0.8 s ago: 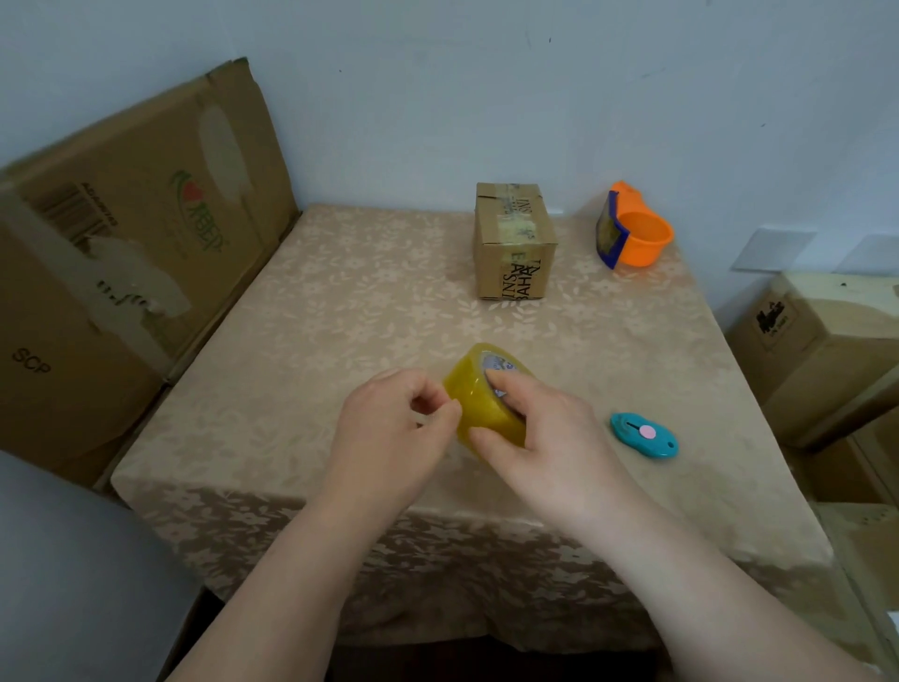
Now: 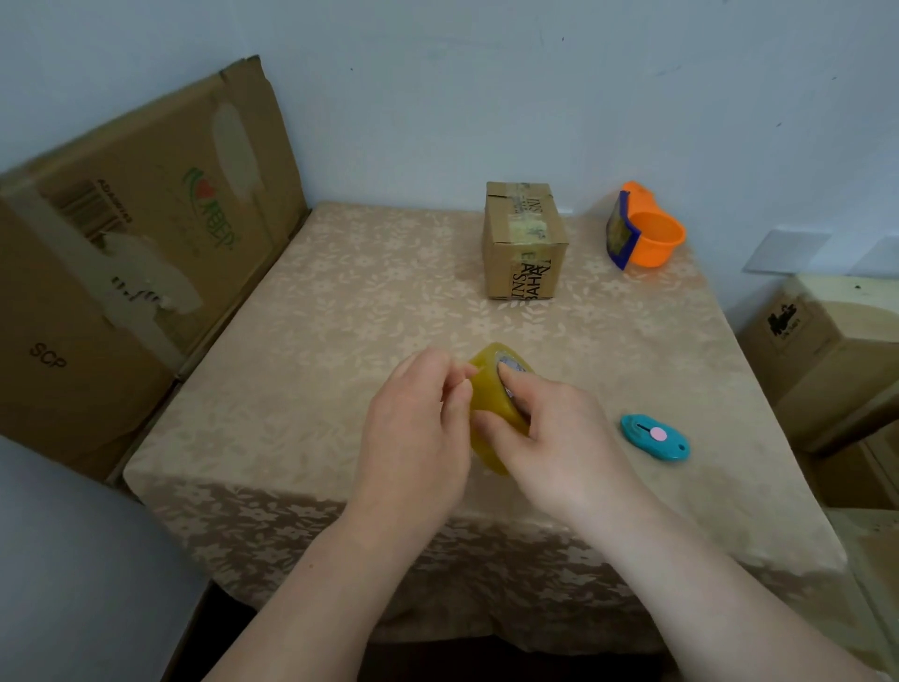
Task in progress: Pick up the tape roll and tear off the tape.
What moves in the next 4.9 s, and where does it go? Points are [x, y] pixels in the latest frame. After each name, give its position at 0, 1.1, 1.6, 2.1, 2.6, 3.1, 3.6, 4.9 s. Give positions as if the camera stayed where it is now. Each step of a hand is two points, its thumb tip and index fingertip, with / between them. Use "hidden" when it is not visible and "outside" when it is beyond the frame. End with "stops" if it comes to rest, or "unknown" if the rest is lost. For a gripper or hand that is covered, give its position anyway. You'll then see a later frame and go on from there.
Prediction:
yellow packing tape roll: [499, 401] [514, 396] [505, 414] [506, 425] [517, 436] [539, 427] [533, 448] [531, 451]
left hand: [461, 382]/[466, 402] [475, 374]/[474, 395] [452, 341]/[467, 354] [477, 356]/[471, 355] [492, 355]/[492, 360] [500, 355]/[510, 344] [492, 357]/[520, 354] [524, 370]/[534, 358]
right hand: [469, 407]/[474, 377] [464, 408]/[476, 402] [469, 404]/[478, 395] [494, 388]/[494, 343] [518, 360]/[524, 339] [533, 361]/[537, 373] [537, 367]/[524, 349] [541, 371]/[534, 350]

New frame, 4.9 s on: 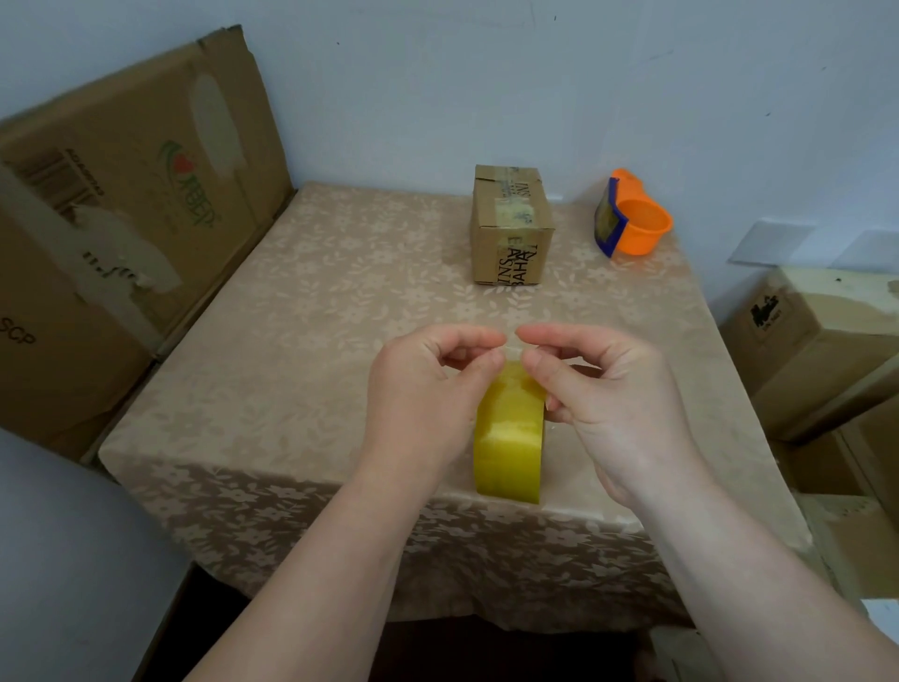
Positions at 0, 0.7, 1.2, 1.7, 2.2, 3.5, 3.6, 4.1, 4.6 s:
yellow packing tape roll: [508, 432] [512, 433] [527, 425] [534, 410] [556, 440] [680, 331] stops
teal mini box cutter: [635, 422] [635, 422] [635, 422] [635, 422] [635, 422] [635, 422] [637, 421] [693, 318] hidden
left hand: [504, 352]/[513, 339] [530, 372]/[512, 313] [544, 400]/[523, 330] [541, 404]/[536, 325] [564, 399]/[557, 367] [617, 386]/[608, 362] [617, 398]/[610, 374] [607, 368]/[608, 355] [609, 359]/[616, 350]
right hand: [520, 353]/[514, 332] [526, 347]/[528, 351] [527, 351]/[531, 360] [534, 335]/[543, 338] [547, 361]/[568, 329] [638, 396]/[637, 383] [637, 414]/[627, 403] [684, 313]/[682, 332] [664, 353]/[641, 340]

